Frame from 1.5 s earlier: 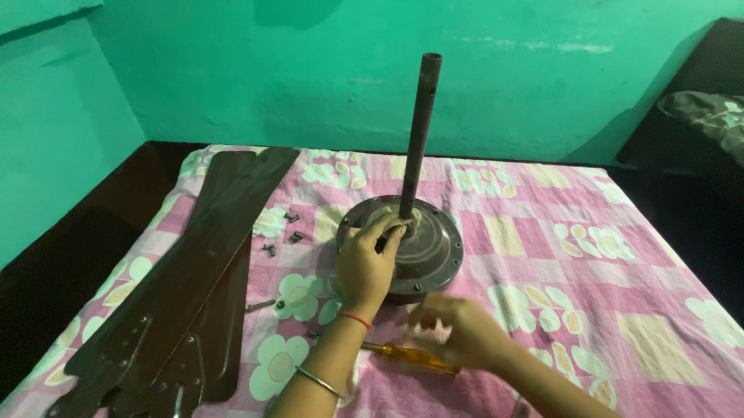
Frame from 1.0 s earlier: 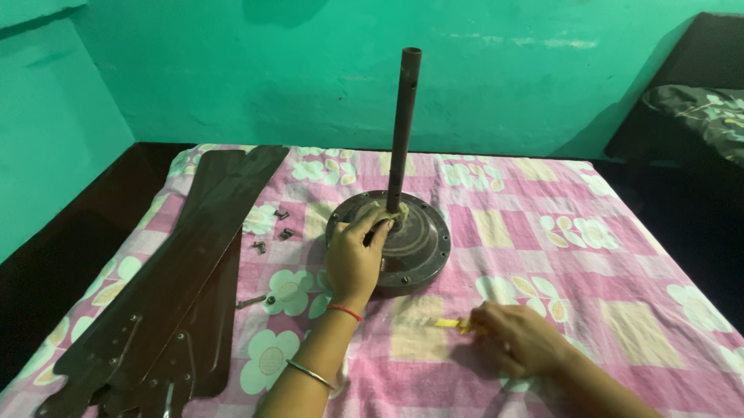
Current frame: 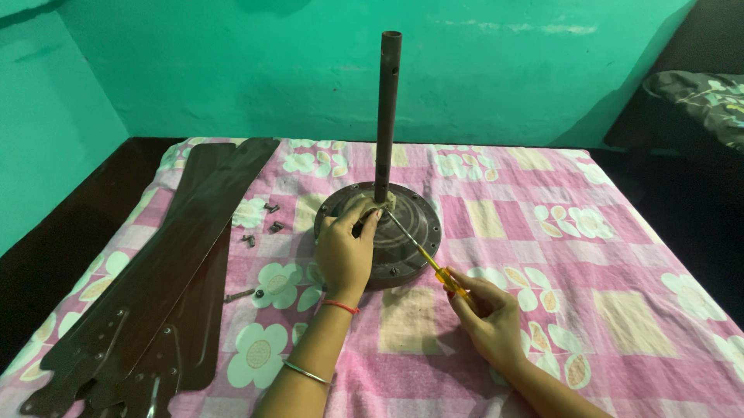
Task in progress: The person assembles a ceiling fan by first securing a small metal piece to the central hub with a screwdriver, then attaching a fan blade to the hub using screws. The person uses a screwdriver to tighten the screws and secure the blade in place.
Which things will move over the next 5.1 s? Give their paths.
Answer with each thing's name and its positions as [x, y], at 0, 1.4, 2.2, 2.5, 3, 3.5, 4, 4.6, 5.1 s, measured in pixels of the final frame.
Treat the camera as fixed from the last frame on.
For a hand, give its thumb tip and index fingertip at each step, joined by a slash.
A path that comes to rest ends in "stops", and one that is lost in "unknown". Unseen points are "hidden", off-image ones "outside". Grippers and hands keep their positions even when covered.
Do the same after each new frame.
right hand: [453, 297]/[450, 270] [454, 290]/[441, 272] [450, 295]/[447, 271] [455, 292]/[446, 276] [458, 287]/[440, 288] [460, 285]/[444, 303] stops

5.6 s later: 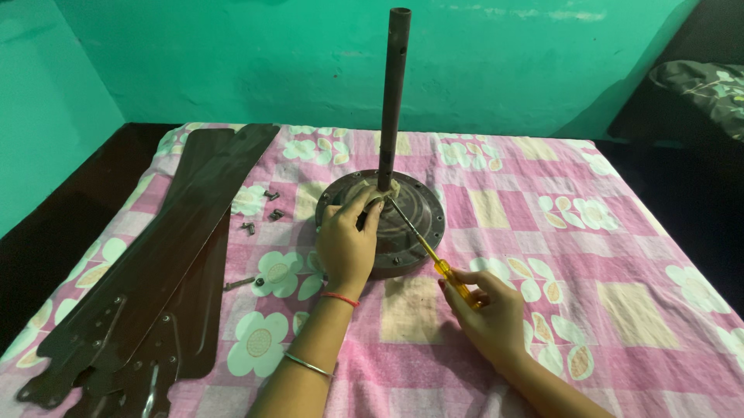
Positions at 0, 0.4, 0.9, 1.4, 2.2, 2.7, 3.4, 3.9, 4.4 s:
right hand: [444, 285]/[450, 275] [439, 289]/[455, 267] [447, 286]/[458, 265] [447, 285]/[461, 263] [449, 282]/[457, 265] [450, 281]/[458, 267] [446, 280]/[453, 264] [449, 279]/[453, 267] [450, 283]/[451, 270]

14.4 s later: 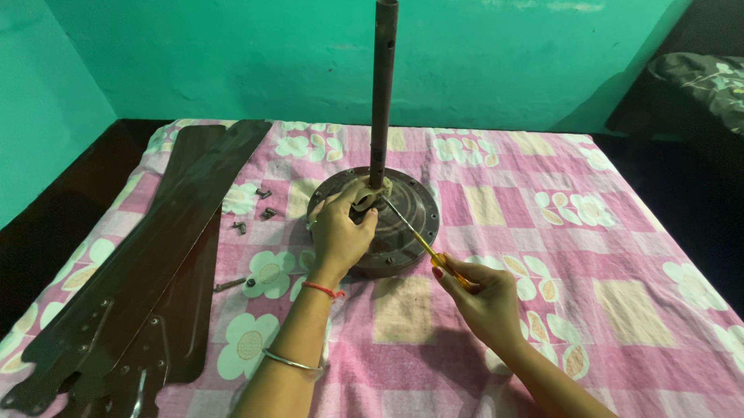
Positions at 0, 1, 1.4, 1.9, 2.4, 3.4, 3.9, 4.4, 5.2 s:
yellow-handled screwdriver: [434, 254] [421, 308] stops
long metal bolt: [230, 284] [230, 284] [230, 284] [230, 284] [230, 284] [230, 284] [231, 281] [232, 278] [339, 182]
small metal nut: [250, 282] [250, 282] [250, 282] [250, 282] [250, 282] [250, 282] [250, 282] [251, 275] [411, 173]
left hand: [374, 211]/[371, 180] [369, 220]/[353, 178] [309, 209]/[304, 208] [311, 218]/[315, 228] [310, 211]/[317, 232] [207, 218]/[209, 228] [213, 240]/[209, 236] [214, 289]/[219, 269] [338, 188]/[340, 177]
right hand: [442, 274]/[440, 257] [449, 315]/[426, 298] [403, 282]/[405, 252] [404, 274]/[394, 248] [416, 271]/[413, 240] [308, 240]/[307, 228] [235, 255]/[217, 249] [239, 278]/[236, 267] [410, 176]/[411, 163]

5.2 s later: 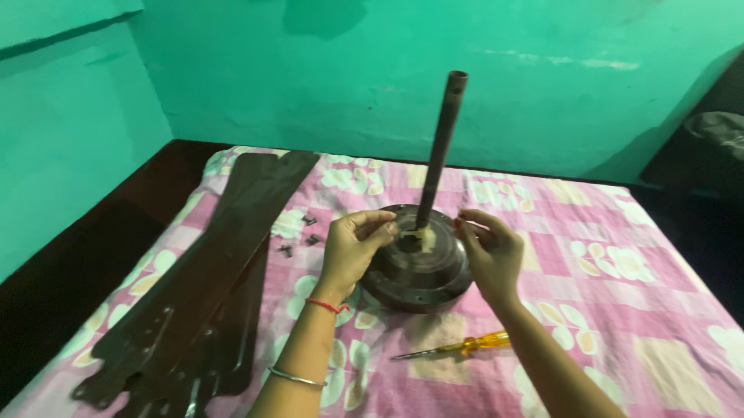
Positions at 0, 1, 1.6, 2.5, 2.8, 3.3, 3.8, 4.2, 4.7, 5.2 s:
long metal bolt: [392, 223] [407, 210] [413, 209] [427, 215] stops
small metal nut: [459, 219] [435, 210] stops
left hand: [392, 229]/[393, 219] [395, 209]/[396, 202] [407, 210]/[410, 201] [427, 221]/[418, 213] stops
right hand: [461, 224]/[462, 211] [441, 217]/[439, 206] [439, 219]/[439, 206] [442, 225]/[441, 209] [443, 223]/[440, 207] [445, 223]/[447, 207] [441, 225]/[443, 208] [443, 223]/[443, 208] stops

